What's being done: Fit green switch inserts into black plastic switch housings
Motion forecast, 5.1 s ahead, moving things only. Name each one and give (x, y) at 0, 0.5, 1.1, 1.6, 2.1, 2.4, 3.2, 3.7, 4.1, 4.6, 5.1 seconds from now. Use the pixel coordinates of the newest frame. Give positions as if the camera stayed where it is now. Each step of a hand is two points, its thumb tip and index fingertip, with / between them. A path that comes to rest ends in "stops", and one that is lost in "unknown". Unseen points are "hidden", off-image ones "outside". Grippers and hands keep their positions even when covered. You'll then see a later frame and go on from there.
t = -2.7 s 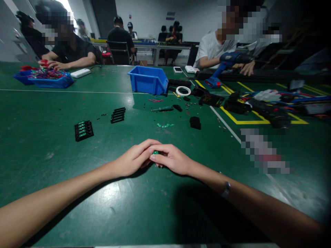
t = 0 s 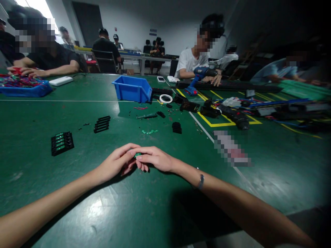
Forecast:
left hand: (137, 151)/(143, 151) (137, 158)/(143, 152) (136, 156)/(145, 155) (134, 152)/(143, 147) (132, 149)/(139, 143) (131, 149)/(138, 142) (132, 148)/(138, 142) (131, 150)/(138, 144) (134, 157)/(140, 145) (133, 160)/(144, 153) (132, 161)/(144, 152)
right hand: (137, 158)/(127, 158) (136, 159)/(126, 154) (135, 163)/(126, 161) (137, 152)/(132, 157) (139, 149)/(130, 150) (138, 149)/(129, 147) (138, 148)/(129, 147) (132, 155)/(126, 150) (134, 158)/(125, 153) (131, 162)/(121, 155) (134, 161)/(123, 155)

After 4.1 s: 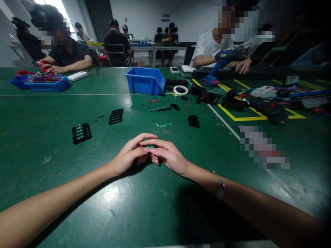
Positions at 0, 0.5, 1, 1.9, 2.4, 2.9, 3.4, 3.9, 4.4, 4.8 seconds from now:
black switch housing with green insert: (150, 147) (148, 149) (149, 149) (149, 146) (153, 146) (156, 151) (152, 146) stops
left hand: (151, 149)/(156, 138) (150, 152)/(160, 145) (148, 153)/(159, 145) (151, 149)/(159, 144) (155, 153)/(159, 142) (155, 161)/(158, 146) (153, 152)/(154, 141) (152, 150)/(153, 144) stops
right hand: (150, 150)/(140, 145) (148, 154)/(137, 147) (150, 153)/(139, 147) (150, 149)/(140, 143) (156, 142)/(151, 137) (154, 146)/(145, 138) (154, 140)/(148, 147) stops

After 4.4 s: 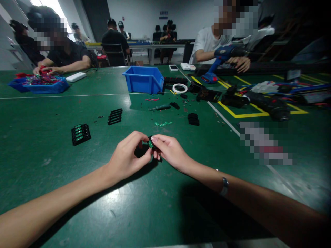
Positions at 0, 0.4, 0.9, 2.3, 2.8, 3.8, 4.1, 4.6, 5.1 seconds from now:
left hand: (150, 150)/(149, 144) (151, 150)/(150, 143) (151, 144)/(151, 141) (150, 145)/(144, 146) (149, 145)/(143, 147) (149, 145)/(143, 147) (150, 145)/(143, 147) (148, 142)/(143, 145) (146, 141)/(144, 144)
right hand: (151, 138)/(148, 144) (151, 138)/(148, 145) (151, 140)/(150, 150) (151, 147)/(150, 145) (150, 146)/(149, 144) (150, 147)/(149, 145) (150, 147)/(150, 145) (152, 144)/(150, 143) (152, 143)/(149, 143)

